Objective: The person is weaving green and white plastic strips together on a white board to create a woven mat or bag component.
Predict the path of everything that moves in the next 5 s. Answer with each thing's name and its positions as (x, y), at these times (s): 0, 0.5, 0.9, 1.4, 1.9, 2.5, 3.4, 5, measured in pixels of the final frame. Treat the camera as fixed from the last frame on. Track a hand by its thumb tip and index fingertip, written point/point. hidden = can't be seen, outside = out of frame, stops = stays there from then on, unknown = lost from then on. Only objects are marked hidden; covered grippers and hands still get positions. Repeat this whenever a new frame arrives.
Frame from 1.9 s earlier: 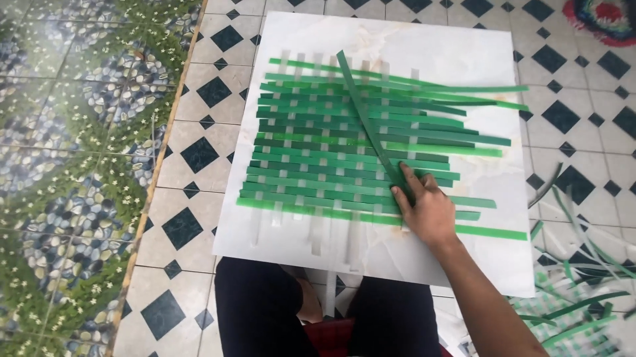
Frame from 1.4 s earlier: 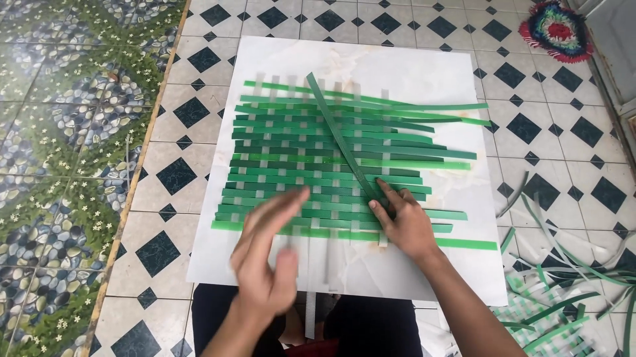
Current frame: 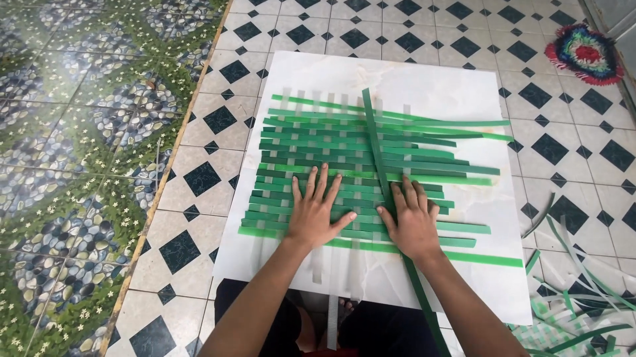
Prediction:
long dark green plastic strip: (394, 218) (439, 192) (494, 244) (435, 257) (535, 321) outside hidden hidden
left hand: (357, 212)/(340, 176) (357, 221)/(340, 182) (358, 218)/(340, 178) (356, 218)/(341, 178) (351, 213)/(339, 178) (343, 255)/(352, 220) (340, 256)/(354, 227) (339, 256)/(352, 226)
right hand: (381, 207)/(393, 186) (432, 197)/(433, 189) (495, 245)/(491, 240) (427, 249)/(431, 257) (530, 325)/(551, 339) (484, 278)/(494, 283) unknown

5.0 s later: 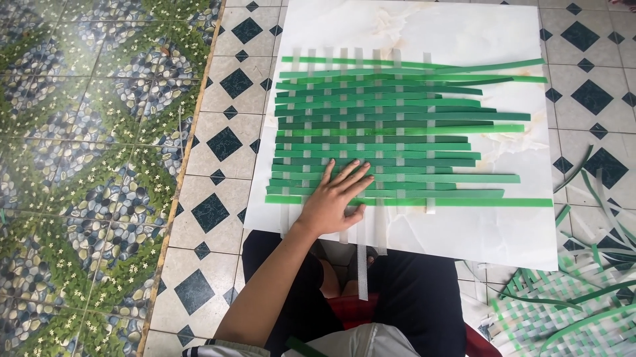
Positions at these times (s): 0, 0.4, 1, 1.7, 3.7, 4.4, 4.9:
long dark green plastic strip: hidden hidden (529, 318) (441, 150) stops

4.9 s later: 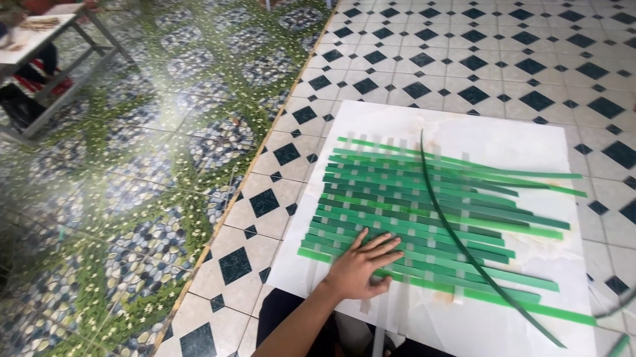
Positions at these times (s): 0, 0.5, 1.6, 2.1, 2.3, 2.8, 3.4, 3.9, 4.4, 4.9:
woven green and white mat: (405, 210) (405, 210) (405, 210) (405, 210) (405, 210) (405, 210) (390, 211) (395, 207) stops
long dark green plastic strip: (459, 246) (458, 243) outside outside stops
bright green plastic strip: (437, 287) (437, 287) (437, 287) (437, 287) (437, 287) (437, 287) (506, 341) outside outside hidden
left hand: (391, 280)/(404, 254) (397, 283)/(408, 255) (405, 287)/(414, 257) (404, 287)/(409, 253) (400, 289)/(404, 262) (389, 296)/(399, 261) (370, 291)/(379, 257) (370, 292)/(376, 259) (379, 291)/(389, 262) (298, 216)/(286, 210)
right hand: (547, 307)/(537, 276) (465, 275)/(472, 252) outside outside (444, 321)/(446, 302) (476, 342)/(492, 305) outside unknown

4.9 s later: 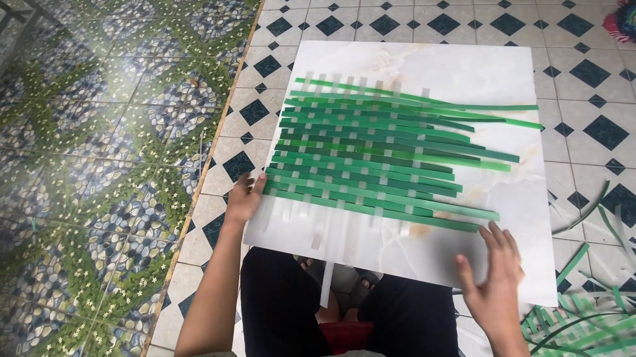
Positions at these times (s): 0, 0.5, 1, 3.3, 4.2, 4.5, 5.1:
woven green and white mat: (358, 149) (355, 153) (360, 143) (365, 138) stops
short green plastic strip: (348, 198) (348, 198) (348, 198) (345, 195) (334, 241) (345, 266) (524, 271)
left hand: (261, 172)/(249, 169) (277, 204)/(270, 193) (377, 220)/(370, 184) (377, 225)/(365, 199) (383, 241)/(361, 234) (395, 266)/(371, 253) (417, 230)/(397, 201)
right hand: (465, 258)/(486, 230) (444, 245)/(455, 225) (448, 248)/(459, 239) (579, 285)/(625, 293) (394, 216)/(392, 192) (397, 213)/(398, 188) (538, 317)/(525, 318)

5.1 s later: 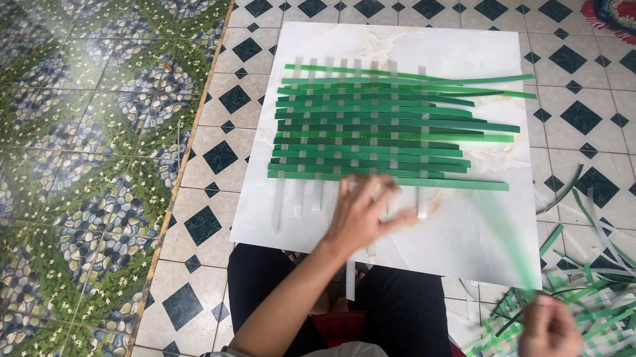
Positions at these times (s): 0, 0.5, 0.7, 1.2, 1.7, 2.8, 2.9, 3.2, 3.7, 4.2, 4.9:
woven green and white mat: (360, 126) (360, 126) (360, 126) (360, 126) (360, 126) (360, 126) (360, 126) (356, 127) (363, 133) (371, 135) (379, 142)
sea green plastic strip: (388, 180) (388, 180) (388, 193) (381, 221) (382, 243) (536, 330) (529, 331) (565, 329) (510, 217) (471, 189) (498, 190)
left hand: (413, 223)/(392, 194) (380, 206)/(364, 182) (382, 211)/(360, 188) (372, 218)/(352, 202) (341, 263)/(321, 232) (342, 222)/(329, 197) (344, 221)/(329, 174) (346, 220)/(327, 174) (356, 221)/(340, 182) (286, 167)/(270, 165) (315, 193)/(304, 181)
right hand: (525, 301)/(513, 303) (580, 284)/(627, 286) (449, 229)/(467, 204) (377, 228)/(394, 197) (380, 237)/(401, 237) (553, 332)/(555, 336) (515, 334)/(529, 337) (540, 337)/(559, 342) (517, 230)/(519, 226) (455, 201)/(476, 189) (495, 203)/(498, 189)

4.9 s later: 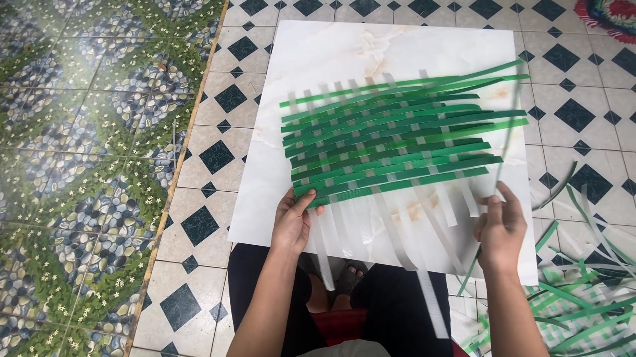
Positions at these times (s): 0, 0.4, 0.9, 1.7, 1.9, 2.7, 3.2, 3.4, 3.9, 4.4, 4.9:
woven green and white mat: (378, 142) (385, 149) (418, 170) (377, 139) (378, 139) (341, 147) (362, 158) (364, 162) (366, 156) stops
sea green plastic strip: (497, 188) (552, 233) (555, 343) (547, 346) (611, 335) (447, 162) stops
left hand: (314, 193)/(303, 181) (319, 202)/(303, 190) (336, 205)/(317, 197) (327, 203)/(321, 202) (327, 203)/(317, 215) (322, 228)/(320, 231) (370, 259)/(371, 259) (373, 251)/(366, 259) (342, 194)/(329, 166) (346, 193)/(322, 161) (351, 196)/(315, 155)
right hand: (494, 202)/(496, 187) (541, 246)/(559, 234) (543, 336)/(559, 344) (533, 343)/(546, 346) (596, 333)/(613, 332) (475, 200)/(475, 190) (391, 226)/(404, 208) (387, 218)/(405, 200) (349, 222)/(375, 185) (347, 230)/(375, 184) (372, 231)/(400, 188)

